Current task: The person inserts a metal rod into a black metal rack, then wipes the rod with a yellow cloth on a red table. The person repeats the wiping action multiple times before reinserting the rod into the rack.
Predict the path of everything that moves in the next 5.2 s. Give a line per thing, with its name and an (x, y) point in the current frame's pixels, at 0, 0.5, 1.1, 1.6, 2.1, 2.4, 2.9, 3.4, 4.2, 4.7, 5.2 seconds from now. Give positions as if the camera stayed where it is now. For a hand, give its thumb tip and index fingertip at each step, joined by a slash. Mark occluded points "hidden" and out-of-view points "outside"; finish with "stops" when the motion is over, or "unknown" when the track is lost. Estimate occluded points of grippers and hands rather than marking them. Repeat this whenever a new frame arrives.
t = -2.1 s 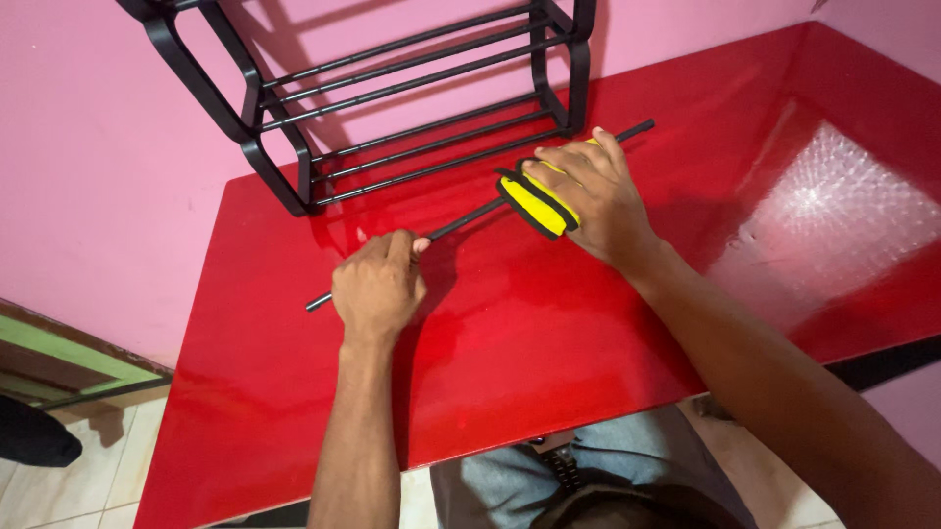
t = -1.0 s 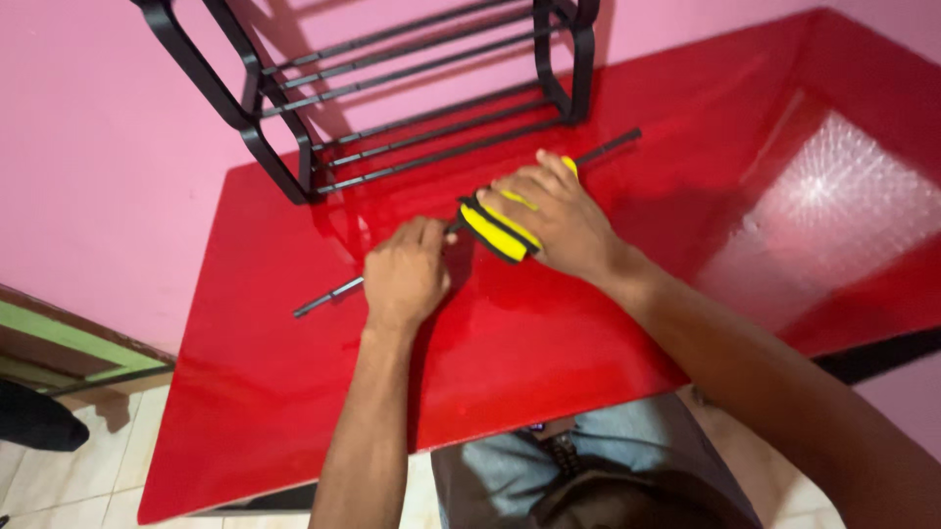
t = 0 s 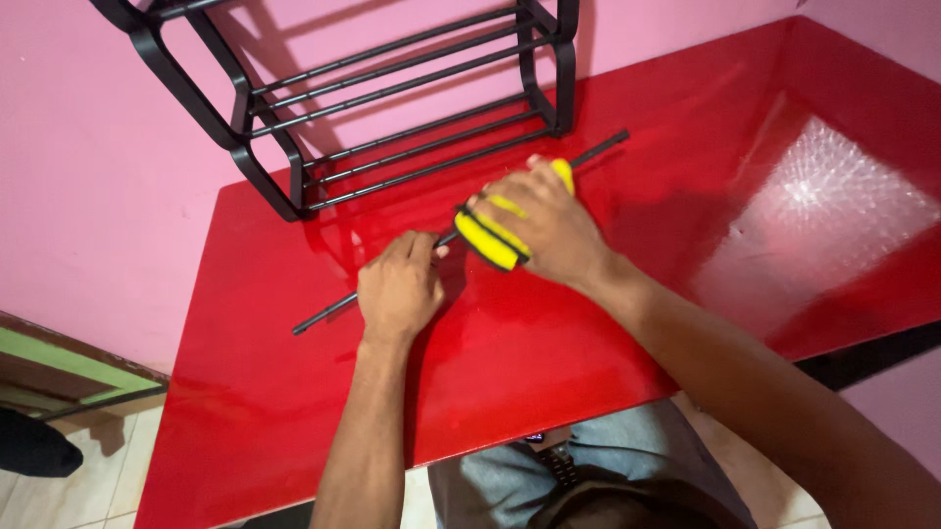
black metal rod: (459, 232) (453, 233) (451, 233) (450, 233) (447, 234) (443, 235) (431, 232) (426, 234) (589, 73) (574, 156) (575, 140)
yellow cloth with black trim: (509, 220) (519, 212) (523, 207) (520, 211) (527, 205) (506, 222) (519, 210) (562, 178) (548, 179) (533, 202) (525, 203)
left hand: (434, 255)/(429, 247) (432, 253)/(425, 248) (443, 245)/(429, 239) (443, 244)/(427, 240) (435, 244)/(423, 241) (431, 243)/(418, 240) (418, 236)/(413, 230) (399, 237)/(391, 251) (450, 242)/(442, 218) (500, 257)/(482, 235) (490, 249)/(475, 241)
right hand: (503, 232)/(477, 201) (523, 233)/(488, 190) (528, 231)/(489, 190) (522, 233)/(487, 193) (525, 226)/(496, 185) (512, 234)/(477, 196) (523, 221)/(496, 184) (560, 192)/(533, 154) (545, 166)/(545, 152) (541, 182)/(531, 182) (540, 186)/(521, 179)

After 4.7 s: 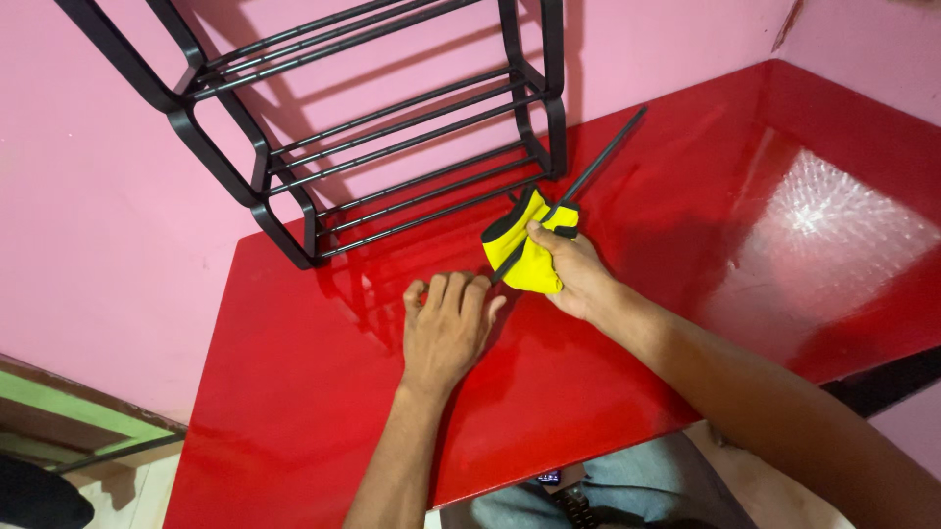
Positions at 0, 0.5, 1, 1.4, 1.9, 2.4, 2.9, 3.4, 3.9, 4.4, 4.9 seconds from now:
black metal rod: (565, 200) (564, 186) (552, 161) (561, 182) (556, 190) (544, 211) (565, 198) (548, 207) (567, 210) (525, 234) (472, 245)
yellow cloth with black trim: (529, 242) (521, 245) (499, 248) (509, 242) (508, 245) (503, 250) (515, 240) (500, 257) (542, 224) (562, 209) (586, 180)
left hand: (499, 298)/(481, 279) (489, 291)/(475, 284) (474, 290)/(462, 280) (480, 294)/(469, 292) (478, 290)/(466, 286) (480, 290)/(465, 289) (477, 291)/(465, 281) (473, 297)/(459, 298) (447, 299)/(438, 294) (407, 297)/(392, 275) (367, 312)/(377, 282)
right hand: (536, 224)/(526, 224) (534, 229)/(516, 222) (522, 272)/(500, 235) (512, 259)/(501, 238) (509, 262)/(498, 240) (505, 266)/(493, 248) (516, 256)/(506, 235) (504, 277)/(496, 254) (540, 241)/(532, 215) (556, 232)/(553, 204) (582, 198)/(582, 175)

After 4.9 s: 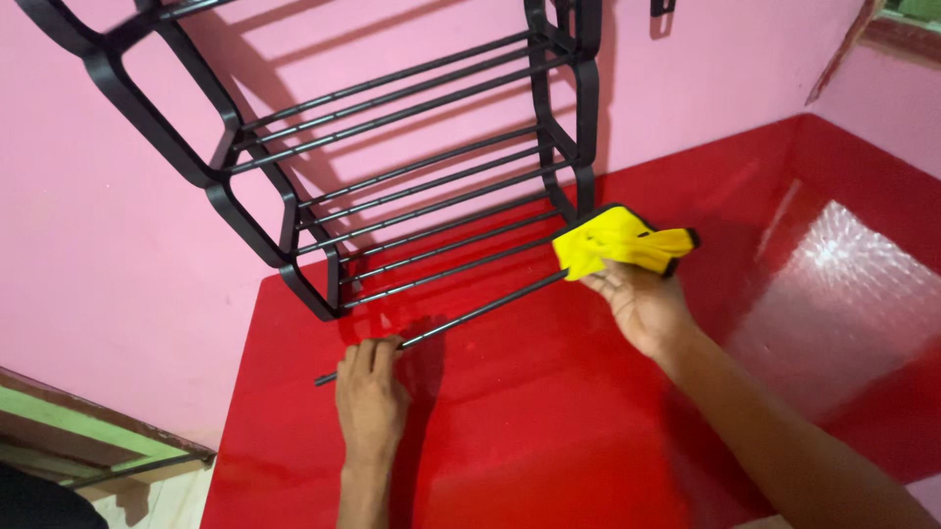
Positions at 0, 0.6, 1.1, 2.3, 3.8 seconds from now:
black metal rod: (497, 304) (399, 274) (403, 261) (338, 104) outside
yellow cloth with black trim: (619, 244) (565, 287) (538, 299) stops
left hand: (386, 369)/(397, 339) (317, 338)/(324, 317) (307, 328)/(322, 298) (418, 91)/(435, 53) outside
right hand: (614, 260)/(614, 236) (576, 298)/(561, 274) (586, 194)/(576, 174) (596, 72)/(580, 70) outside

